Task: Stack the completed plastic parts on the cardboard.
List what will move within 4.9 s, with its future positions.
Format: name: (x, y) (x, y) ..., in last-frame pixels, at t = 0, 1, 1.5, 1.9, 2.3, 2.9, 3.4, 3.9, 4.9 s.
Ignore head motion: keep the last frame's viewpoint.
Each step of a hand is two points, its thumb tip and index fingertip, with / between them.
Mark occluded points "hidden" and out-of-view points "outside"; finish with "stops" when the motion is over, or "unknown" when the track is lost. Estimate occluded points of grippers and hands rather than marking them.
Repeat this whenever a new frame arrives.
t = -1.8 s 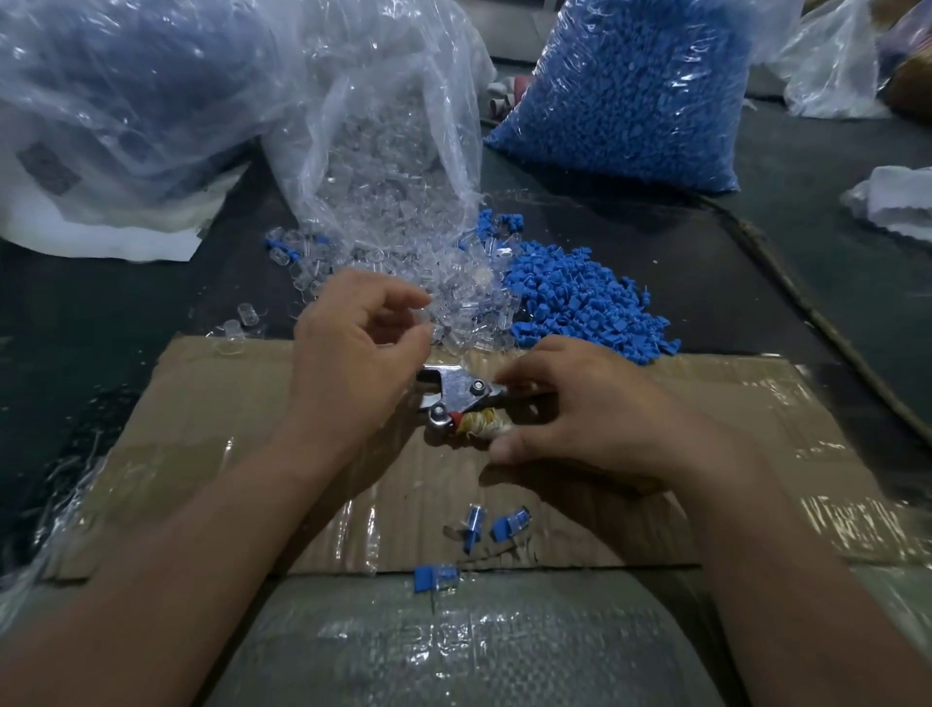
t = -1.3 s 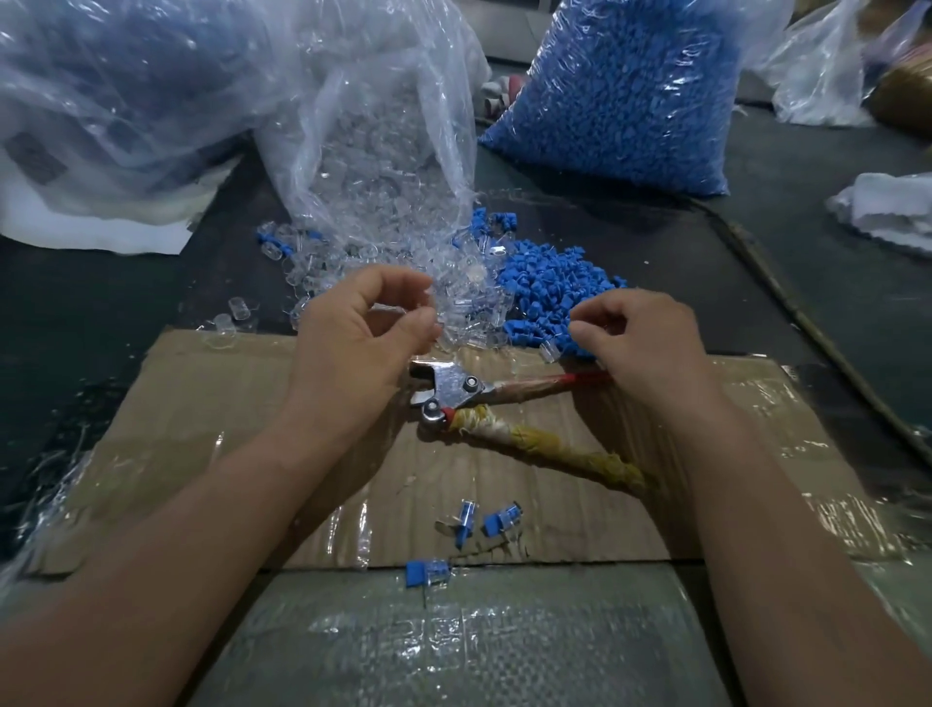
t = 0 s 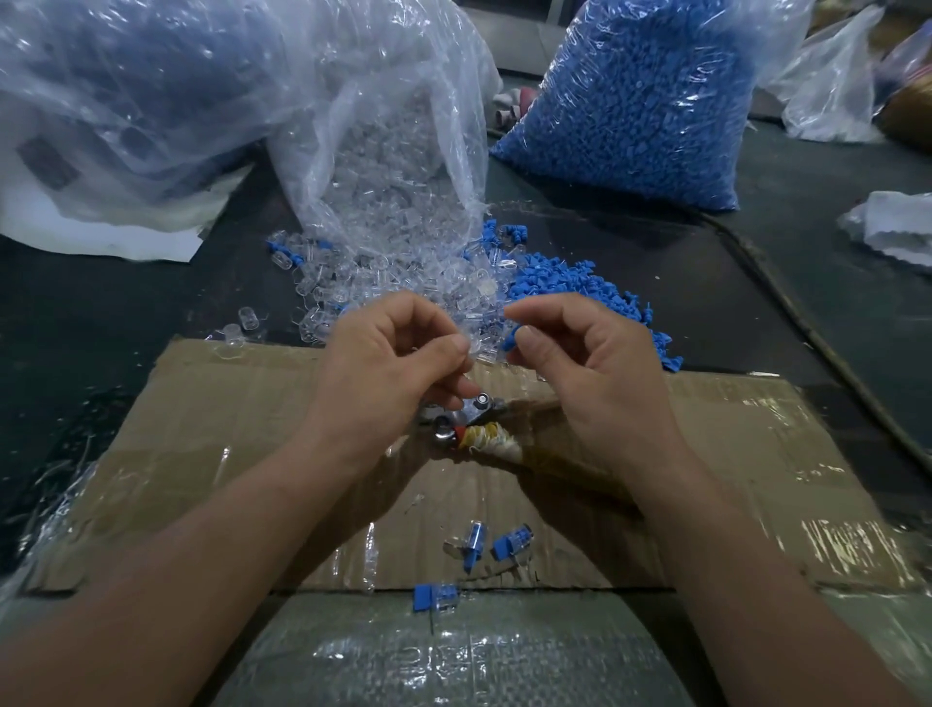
metal pliers with wrapped handle: (498, 433) (498, 433) (498, 433) (498, 433) (498, 433) (498, 433) (498, 433) (503, 413) (516, 325)
blue plastic insert: (510, 338) (482, 344) (494, 346) (489, 356) (488, 361) (494, 371) (462, 333) (452, 324) (445, 309)
left hand: (466, 344)/(464, 345) (476, 362)/(465, 361) (491, 365)/(484, 363) (504, 373)/(497, 354) (483, 376)/(480, 362) (489, 386)/(495, 370) (457, 346)/(454, 335) (446, 339)/(444, 325) (443, 322)/(444, 311)
right hand: (506, 336)/(499, 313) (475, 350)/(486, 341) (483, 364)/(481, 310) (485, 382)/(497, 341) (476, 382)/(468, 335) (480, 386)/(478, 328) (526, 462)/(506, 372) (529, 447)/(517, 403) (540, 378)/(539, 335)

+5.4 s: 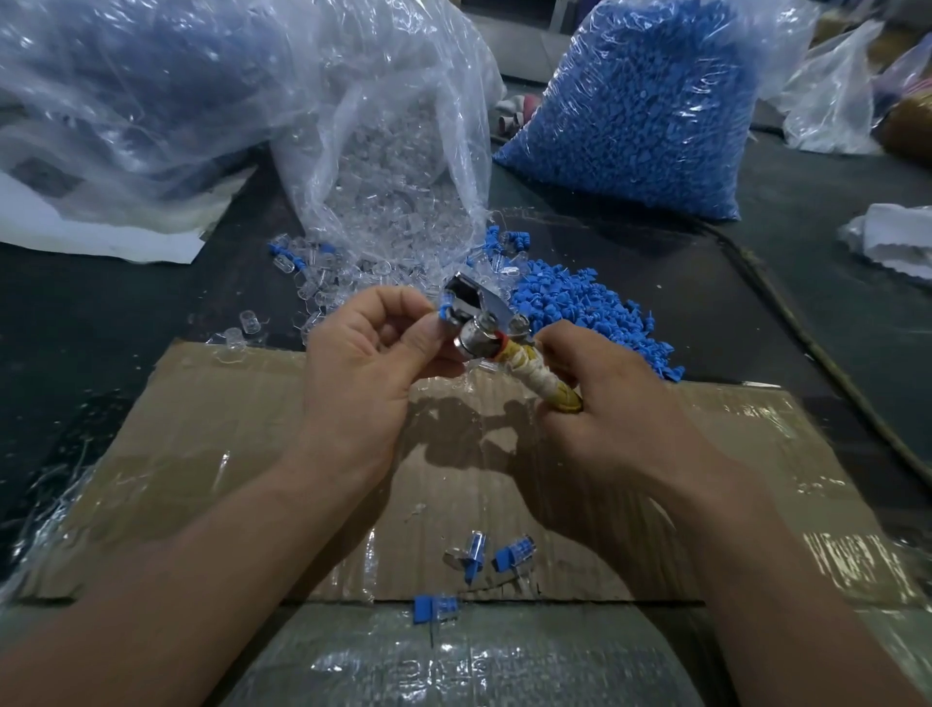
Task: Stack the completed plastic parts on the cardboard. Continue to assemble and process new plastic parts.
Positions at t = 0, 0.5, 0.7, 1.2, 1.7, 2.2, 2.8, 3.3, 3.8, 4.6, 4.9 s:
metal pliers with wrapped handle: (513, 347) (509, 348) (508, 347) (551, 335) (516, 394) (510, 416) (508, 431) stops
blue plastic insert: (444, 312) (439, 310) (438, 311) (505, 491) (499, 531) stops
clear plastic cap: hidden hidden hidden hidden hidden hidden (446, 328) (463, 342) (472, 354) hidden hidden
left hand: (448, 327)/(446, 316) (440, 323)/(444, 320) (438, 323)/(442, 319) (494, 484)/(509, 483) (412, 326)/(407, 309) (441, 345)/(428, 351) (443, 331)/(444, 329) (455, 359)/(469, 332) (472, 363)/(478, 343) (486, 370)/(490, 346) (474, 373)/(474, 363)
right hand: (523, 403)/(524, 372) (529, 406)/(531, 379) (518, 402)/(511, 369) (578, 390)/(560, 336) (521, 436)/(525, 385) (501, 487)/(507, 377) (598, 348)/(596, 346) (593, 338)/(590, 343) (487, 367)/(486, 363) (477, 366)/(478, 332) (472, 383)/(472, 347)

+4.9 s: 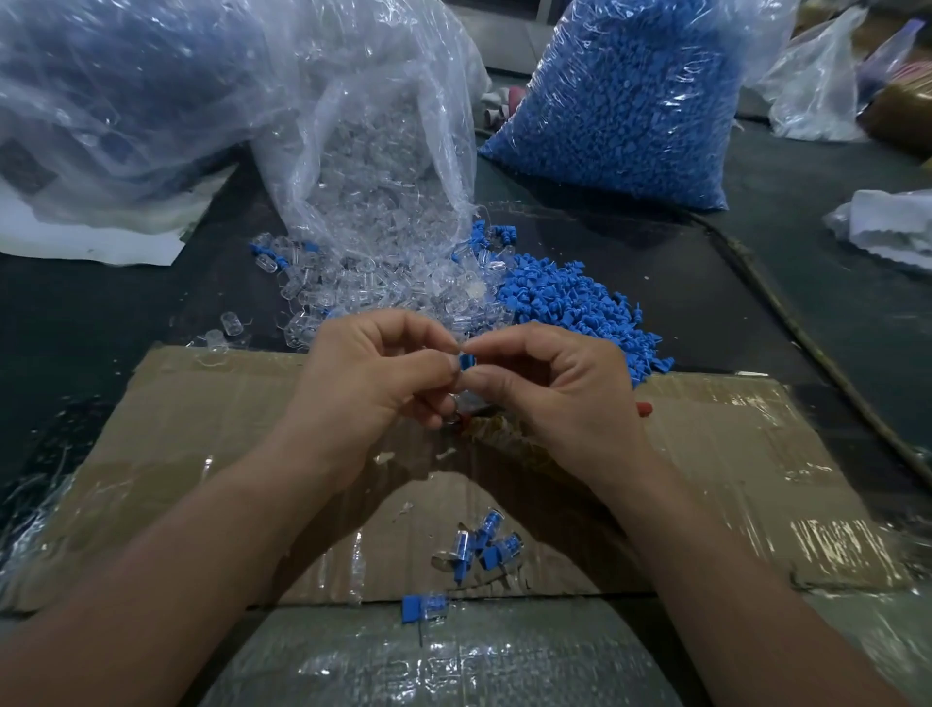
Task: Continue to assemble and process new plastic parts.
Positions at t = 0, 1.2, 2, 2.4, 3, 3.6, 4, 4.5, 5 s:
metal pliers with wrapped handle: (492, 429) (492, 429) (505, 422) (513, 368) (509, 344) (497, 352) (495, 350) (550, 311) (504, 374)
blue plastic insert: (466, 360) (475, 378) (444, 341) (426, 321) (432, 319) (431, 315) (427, 317) (489, 432) (522, 589)
left hand: (460, 370)/(460, 361) (476, 393)/(466, 377) (442, 356)/(436, 346) (425, 341)/(420, 327) (433, 332)/(427, 323) (438, 331)/(435, 327) (434, 327)/(430, 325) (474, 441)/(479, 438) (443, 344)/(448, 368)
right hand: (458, 380)/(456, 345) (471, 387)/(465, 344) (511, 484)/(509, 394) (538, 396)/(535, 382) (520, 388)/(525, 354) (509, 402)/(508, 373) (496, 404)/(495, 370) (572, 367)/(549, 318) (504, 405)/(503, 347)

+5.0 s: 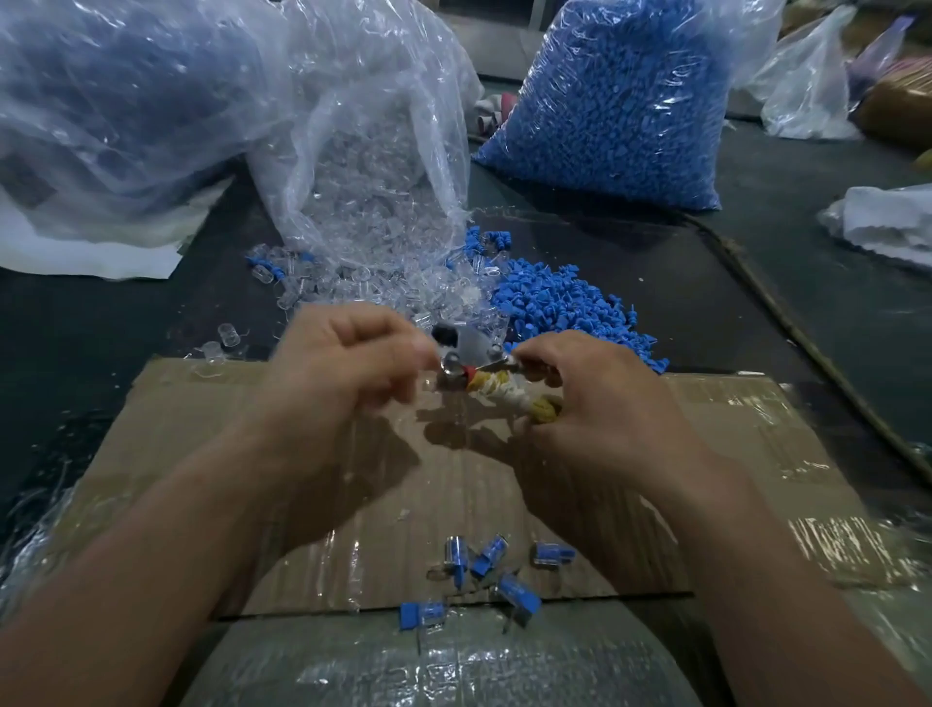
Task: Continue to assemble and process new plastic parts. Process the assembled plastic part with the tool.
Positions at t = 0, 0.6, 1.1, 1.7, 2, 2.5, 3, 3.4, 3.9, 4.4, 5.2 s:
metal pliers with wrapped handle: (497, 379) (481, 428) (482, 438) stops
blue plastic insert: hidden hidden hidden hidden hidden (471, 346) (466, 356) (470, 359) (464, 362) (465, 360) (463, 368)
clear plastic cap: hidden hidden hidden (426, 330) (435, 335) (451, 346) hidden hidden hidden hidden hidden
left hand: (434, 350)/(439, 374) (414, 355)/(411, 320) (404, 337)/(406, 327) (439, 347)/(432, 315) (432, 352)/(438, 323) (444, 351)/(449, 340) (460, 361)/(472, 339) (468, 369)/(473, 353) (457, 372)/(456, 362) (457, 386)/(460, 366) (459, 386)/(467, 372)
right hand: (498, 409)/(496, 351) (466, 506)/(478, 392) (515, 355)/(533, 364) (520, 361)/(520, 341) (522, 358)/(525, 358) (474, 353)/(474, 347) (453, 367)/(462, 346) (462, 383)/(454, 343) (454, 377)/(453, 321) (476, 362)/(463, 329) (469, 369)/(457, 339)

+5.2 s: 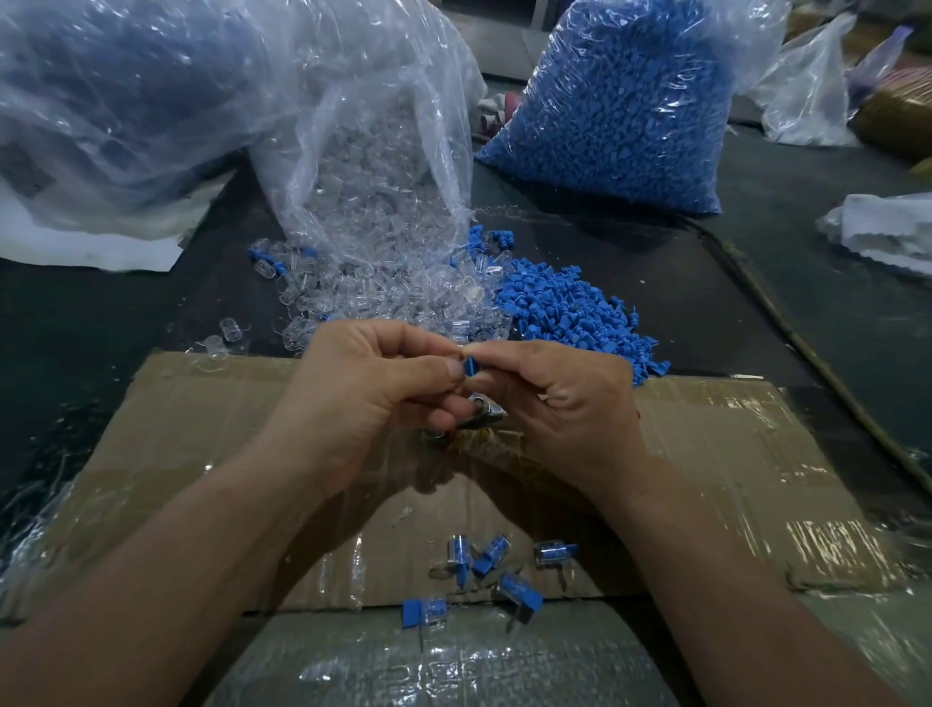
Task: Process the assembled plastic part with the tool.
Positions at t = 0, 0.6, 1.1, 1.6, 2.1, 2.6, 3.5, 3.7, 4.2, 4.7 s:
metal pliers with wrapped handle: (491, 436) (491, 436) (491, 436) (498, 437) (495, 417) (524, 341) (498, 353) (501, 356) (495, 355) (537, 334)
blue plastic insert: (469, 366) (469, 370) (463, 362) (444, 341) (435, 336) (421, 318) (432, 323) (435, 324) (428, 319) (498, 469)
left hand: (465, 384)/(473, 371) (466, 387)/(465, 375) (458, 374)/(458, 368) (440, 354)/(438, 342) (430, 352)/(429, 338) (420, 332)/(422, 322) (431, 333)/(435, 325) (436, 334)/(437, 328) (428, 328)/(432, 325) (483, 476)/(489, 471)
right hand: (474, 368)/(462, 338) (469, 370)/(462, 339) (459, 408)/(464, 339) (507, 511)/(513, 407) (499, 435)/(513, 405) (537, 382)/(545, 355) (500, 395)/(511, 367) (503, 398)/(518, 377) (500, 397)/(511, 386) (548, 384)/(546, 345)

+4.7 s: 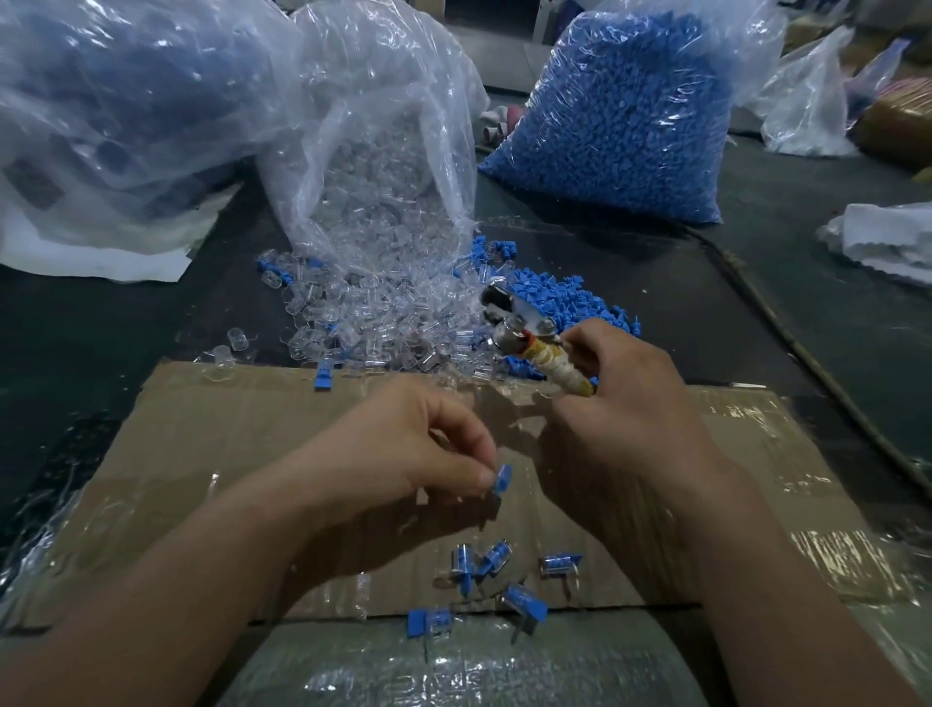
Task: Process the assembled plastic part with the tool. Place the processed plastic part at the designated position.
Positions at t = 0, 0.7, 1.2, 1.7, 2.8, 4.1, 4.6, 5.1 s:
metal pliers with wrapped handle: (539, 346) (497, 414) (490, 436) (495, 444) stops
blue plastic insert: (501, 480) (505, 535) stops
left hand: (486, 486)/(492, 483) (381, 331)/(391, 318) (395, 357)/(388, 305) (403, 347)/(411, 319) (468, 387)/(478, 348) (477, 383)/(490, 357) (481, 386)/(481, 363) (470, 391)/(471, 383)
right hand: (550, 394)/(548, 356) (482, 473)/(515, 401) (470, 502)/(498, 407) (542, 354)/(554, 365) (555, 338)/(548, 342) (474, 368)/(480, 352) (477, 373)/(482, 353) (463, 386)/(466, 328)

